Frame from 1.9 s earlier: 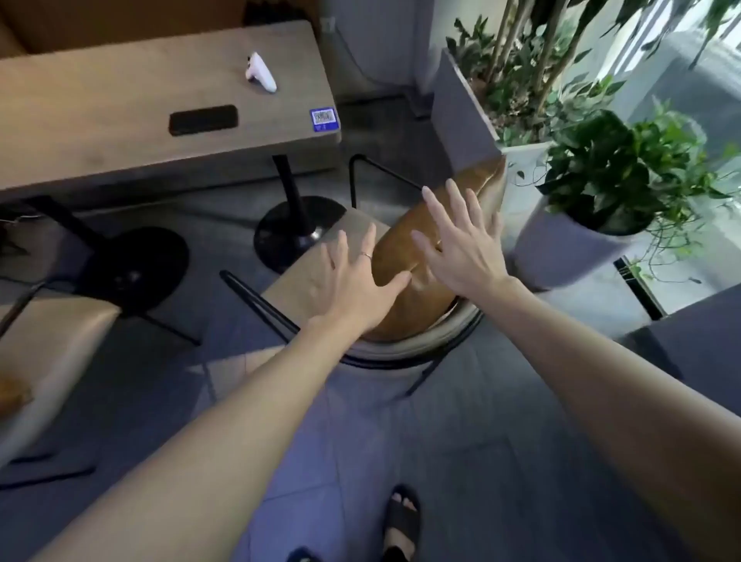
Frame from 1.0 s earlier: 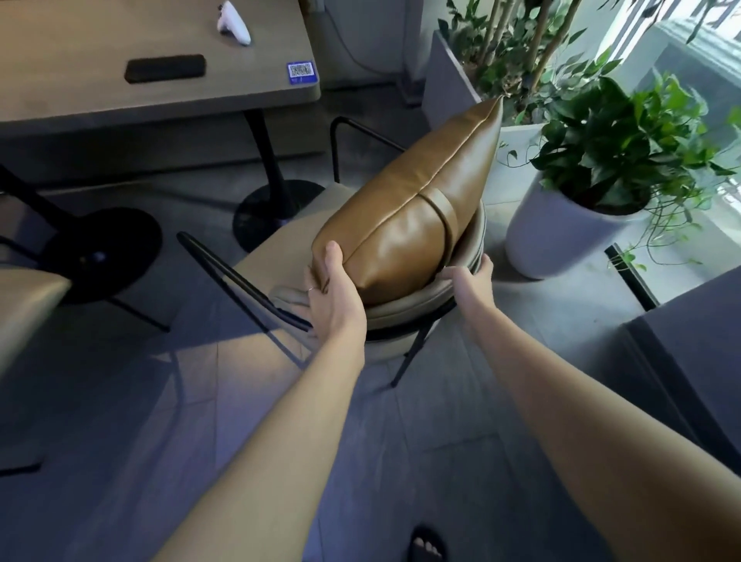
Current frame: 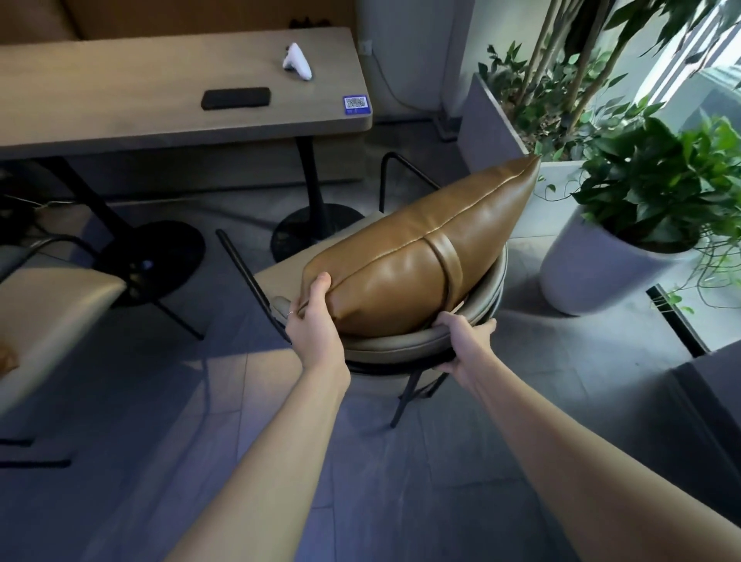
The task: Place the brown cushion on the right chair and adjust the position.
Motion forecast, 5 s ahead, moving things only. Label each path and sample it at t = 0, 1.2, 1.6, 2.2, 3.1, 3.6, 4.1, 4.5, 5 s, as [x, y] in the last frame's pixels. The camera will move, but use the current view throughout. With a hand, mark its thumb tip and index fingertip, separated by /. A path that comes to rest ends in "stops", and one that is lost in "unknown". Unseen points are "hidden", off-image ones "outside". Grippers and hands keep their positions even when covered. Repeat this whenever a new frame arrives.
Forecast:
beige armchair with black metal frame: [388, 348] [250, 297] [272, 299] [277, 277] [305, 277] [312, 279] [302, 298] [302, 297] [290, 298]
brown leather cushion: [419, 255] [279, 222] [286, 227] [280, 204] [255, 205] [252, 205] [244, 222] [245, 220] [236, 219]
left hand: [328, 274]/[316, 285] [144, 192]/[170, 208] [218, 222]/[193, 269] [219, 207]/[190, 242] [348, 173]/[310, 111] [358, 196]/[336, 148] [355, 207]/[336, 164] [356, 203]/[337, 154] [347, 202]/[329, 156]
right hand: [433, 324]/[480, 316] [261, 275]/[331, 309] [306, 263]/[361, 278] [297, 251]/[357, 262] [339, 229]/[386, 240] [340, 227]/[381, 230] [338, 245]/[379, 246] [341, 243]/[374, 244] [333, 240]/[379, 239]

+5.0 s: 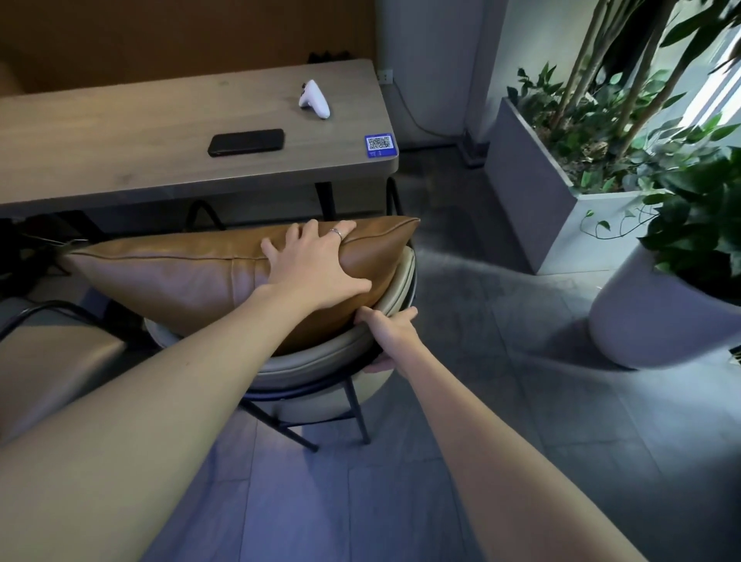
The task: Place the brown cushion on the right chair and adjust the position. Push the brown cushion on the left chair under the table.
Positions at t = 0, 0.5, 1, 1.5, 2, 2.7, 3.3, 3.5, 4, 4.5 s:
beige armchair with black metal frame: [303, 367] [303, 366] [307, 367] [326, 325] stops
brown leather cushion: [243, 278] [240, 278] [246, 281] [319, 261] stops
beige armchair with black metal frame: [41, 371] [41, 371] [41, 371] [41, 371] [41, 371] [41, 371] [41, 371] [41, 371] outside outside
left hand: [371, 276]/[349, 217] [367, 282]/[349, 221] [367, 293]/[348, 216] [224, 313]/[218, 253] unknown
right hand: [353, 318]/[410, 308] [356, 318]/[411, 308] [350, 318]/[405, 313] [294, 314]/[313, 324] unknown

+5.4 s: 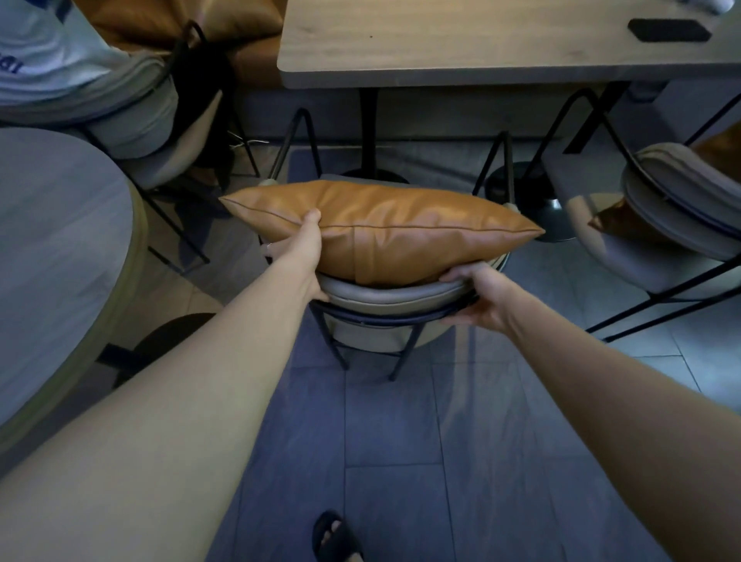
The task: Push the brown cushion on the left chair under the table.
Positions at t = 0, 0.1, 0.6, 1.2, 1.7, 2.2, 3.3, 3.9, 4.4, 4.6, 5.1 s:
beige armchair with black metal frame: [376, 299] [391, 295] [401, 288] [410, 270] [406, 271] [403, 275] [406, 271] [403, 273] [425, 269] [425, 270] [431, 270]
tan-brown leather cushion: [376, 232] [391, 228] [413, 221] [423, 208] [422, 208] [426, 215] [426, 210] [432, 209] [435, 208] [441, 206] [452, 199]
left hand: [321, 209]/[276, 250] [333, 209]/[289, 251] [349, 197]/[298, 241] [357, 177]/[317, 213] [350, 183]/[311, 219] [355, 174]/[314, 214] [354, 181]/[310, 216] [346, 171]/[304, 214] [306, 176]/[293, 195] [308, 176]/[293, 189] [310, 178]/[301, 190]
right hand: [437, 282]/[452, 278] [454, 275]/[457, 271] [442, 269]/[451, 275] [446, 239]/[469, 240] [441, 241]/[469, 240] [444, 242]/[478, 241] [442, 243]/[492, 231] [447, 243]/[485, 231] [349, 261]/[351, 241] [348, 248]/[342, 228] [336, 259]/[330, 232]

